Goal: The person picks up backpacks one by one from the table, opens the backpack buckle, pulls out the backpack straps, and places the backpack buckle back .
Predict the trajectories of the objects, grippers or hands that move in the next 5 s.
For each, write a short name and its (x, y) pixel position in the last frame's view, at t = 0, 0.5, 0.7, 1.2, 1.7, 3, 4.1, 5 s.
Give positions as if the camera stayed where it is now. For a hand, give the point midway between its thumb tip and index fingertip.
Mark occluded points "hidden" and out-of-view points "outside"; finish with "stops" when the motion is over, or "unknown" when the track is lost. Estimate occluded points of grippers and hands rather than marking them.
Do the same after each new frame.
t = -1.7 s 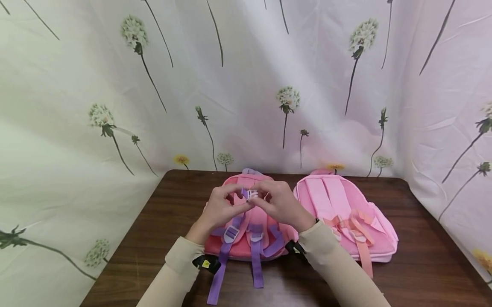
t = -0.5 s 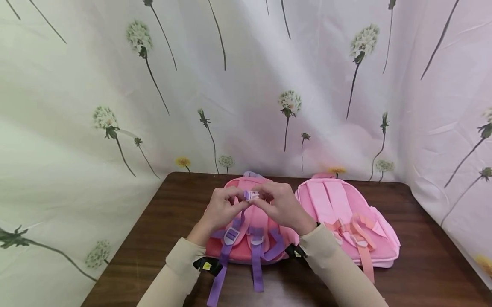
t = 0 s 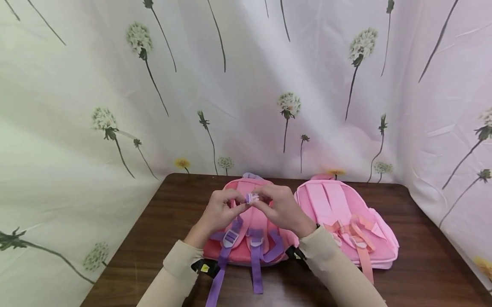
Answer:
purple backpack strap with buckle: (252, 198) (254, 198) (258, 198) (273, 212) (274, 215) hidden (275, 214) (275, 214)
salmon pink backpack strap with buckle: (346, 229) (346, 229) (346, 229) (346, 229) (346, 229) (346, 229) (341, 223) (340, 219)
left hand: (239, 206) (238, 205) (239, 207) (235, 206) (234, 207) (283, 206) (327, 220) (328, 216)
right hand: (240, 201) (243, 199) (247, 200) (261, 213) (264, 216) (306, 196) (328, 227) (328, 219)

